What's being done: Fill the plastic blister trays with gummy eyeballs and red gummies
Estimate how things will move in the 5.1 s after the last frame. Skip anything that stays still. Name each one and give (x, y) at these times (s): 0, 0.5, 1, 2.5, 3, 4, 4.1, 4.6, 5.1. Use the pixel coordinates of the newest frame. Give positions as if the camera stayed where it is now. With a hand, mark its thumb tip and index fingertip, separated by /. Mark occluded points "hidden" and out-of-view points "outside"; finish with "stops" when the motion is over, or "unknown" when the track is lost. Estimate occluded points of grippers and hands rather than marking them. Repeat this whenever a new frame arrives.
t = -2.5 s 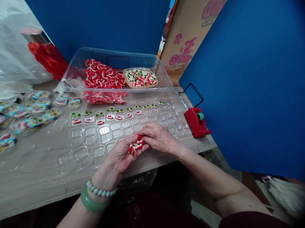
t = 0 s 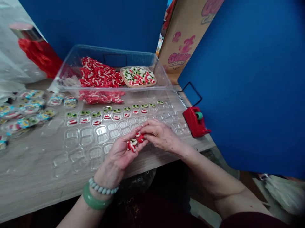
handful of mixed gummies: (135, 143) (138, 145) (142, 148) (140, 146) (141, 146) (141, 146) (139, 145) (135, 143) (136, 139)
red and white teeth gummy: hidden (150, 130) hidden (153, 110) stops
red and white teeth gummy: hidden hidden hidden (145, 134) (147, 135) (154, 126) (165, 109) (160, 107) (161, 108)
left hand: (136, 133)/(140, 127) (143, 134)/(146, 131) (148, 140)/(147, 138) (143, 135)/(146, 132) (145, 136)/(146, 134) (145, 136)/(148, 134) (143, 134)/(146, 132) (136, 133)/(140, 130) (133, 127)/(141, 125)
right hand: (144, 134)/(139, 137) (150, 129)/(149, 128) (150, 140)/(144, 143) (149, 132)/(146, 134) (150, 135)/(146, 136) (157, 125)/(153, 125) (167, 111)/(163, 110) (161, 108)/(158, 108) (155, 118)/(150, 118)

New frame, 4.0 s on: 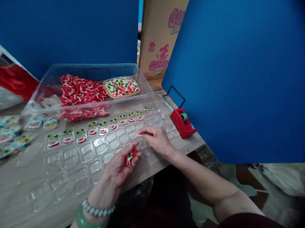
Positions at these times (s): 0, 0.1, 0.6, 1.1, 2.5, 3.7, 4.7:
handful of mixed gummies: (130, 158) (128, 157) (124, 156) (125, 151) (130, 159) (127, 156) (125, 154)
red and white teeth gummy: (141, 134) (152, 115) (148, 114) stops
red and white teeth gummy: hidden hidden hidden hidden (136, 150) (157, 111) (156, 112)
left hand: (133, 146)/(136, 144) (131, 145)/(134, 142) (124, 145)/(129, 140) (120, 139)/(129, 135) (135, 148)/(135, 146) (128, 145)/(131, 143) (124, 141)/(130, 135)
right hand: (144, 133)/(140, 134) (153, 117)/(150, 117) (149, 114)/(146, 115) (141, 126)/(137, 127) (137, 146)/(132, 147) (157, 112)/(156, 111) (130, 150)/(126, 155)

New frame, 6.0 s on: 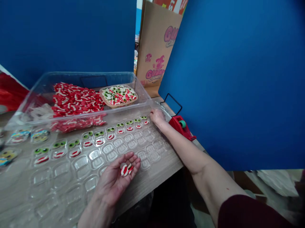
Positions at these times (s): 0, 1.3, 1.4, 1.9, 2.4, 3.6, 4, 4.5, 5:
handful of mixed gummies: (126, 169) (126, 169) (125, 168) (125, 169) (122, 165) (140, 178) (142, 175) (143, 168) (142, 172)
red and white teeth gummy: hidden hidden hidden hidden hidden (159, 145) (165, 127) (165, 129) (164, 131)
left hand: (127, 157)/(130, 153) (130, 155)/(132, 151) (128, 156)/(131, 151) (128, 156)/(131, 152) (117, 150)/(126, 144) (147, 162)/(148, 163) (143, 161)/(146, 160) (142, 154)/(147, 152) (142, 156)/(146, 154)
right hand: (152, 114)/(150, 114) (155, 113)/(154, 112) (154, 114)/(153, 113) (154, 114)/(152, 115) (137, 147)/(131, 148) (159, 145)/(157, 144) (167, 128)/(164, 127) (162, 136)/(157, 135) (151, 149)/(149, 148)

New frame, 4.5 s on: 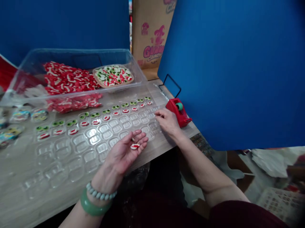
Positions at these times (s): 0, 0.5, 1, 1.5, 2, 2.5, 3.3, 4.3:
handful of mixed gummies: (135, 146) (133, 149) (131, 149) (128, 143) hidden hidden hidden hidden
green gummy eyeball: hidden (140, 132) (154, 110) stops
red and white teeth gummy: hidden hidden hidden hidden (131, 139) (136, 136) (137, 138) (149, 117)
left hand: (134, 134)/(139, 132) (134, 136)/(138, 134) (135, 146)/(135, 136) (125, 131)/(132, 128) (129, 132)/(134, 129) (136, 138)/(138, 135) (137, 140)/(139, 140) (131, 136)/(135, 135)
right hand: (155, 118)/(151, 117) (143, 130)/(142, 129) (157, 110)/(153, 108) (153, 108)/(148, 106) (135, 136)/(130, 139) (140, 135)/(137, 137) (139, 135)/(140, 137) (153, 113)/(149, 115)

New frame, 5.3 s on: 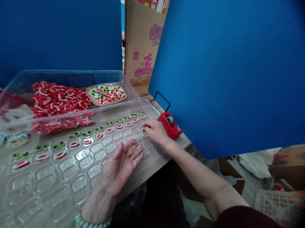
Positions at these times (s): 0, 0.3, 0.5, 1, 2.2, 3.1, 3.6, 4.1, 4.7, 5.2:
green gummy eyeball: (144, 129) (148, 122) (154, 120) (150, 121) (150, 121) hidden hidden (151, 120) stops
handful of mixed gummies: hidden hidden hidden hidden hidden hidden hidden (101, 95) (108, 196) (118, 194)
left hand: (125, 142)/(135, 139) (121, 144)/(126, 140) (119, 154)/(120, 148) (120, 154)/(123, 151) (122, 155)/(125, 153) (98, 156)/(101, 154) (94, 158)/(97, 156) (89, 151)/(102, 148) (111, 172)/(114, 169) (113, 177)/(121, 176)
right hand: (144, 130)/(142, 132) (151, 125)/(148, 125) (157, 123)/(152, 123) (150, 121)/(149, 123) (154, 120)/(152, 120) (105, 98)/(108, 93) unknown

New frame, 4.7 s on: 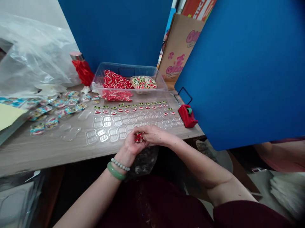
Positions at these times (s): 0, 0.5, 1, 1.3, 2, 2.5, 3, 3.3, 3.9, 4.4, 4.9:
handful of mixed gummies: (139, 137) (143, 140) (157, 144) (160, 139) (153, 138) (147, 138) (146, 137) (146, 137) (143, 135) (145, 136) (146, 136)
green gummy eyeball: hidden (142, 136) (157, 140) (160, 135) (153, 124) (170, 107) (163, 107) stops
left hand: (141, 128)/(143, 126) (142, 131)/(147, 131) (161, 136)/(161, 135) (164, 132)/(165, 131) (154, 118)/(157, 120) (152, 130)/(153, 129) (151, 129)/(152, 128) (151, 129)/(152, 128) (146, 128)/(148, 125) (149, 128)/(150, 126) (150, 129)/(151, 127)
right hand: (142, 138)/(133, 137) (151, 134)/(150, 130) (163, 136)/(161, 138) (168, 132)/(167, 131) (153, 127)/(151, 124) (169, 111)/(169, 112) (164, 109)/(161, 109) (164, 111)/(161, 111) (161, 121)/(156, 122) (159, 122)/(156, 124) (163, 115)/(161, 116)

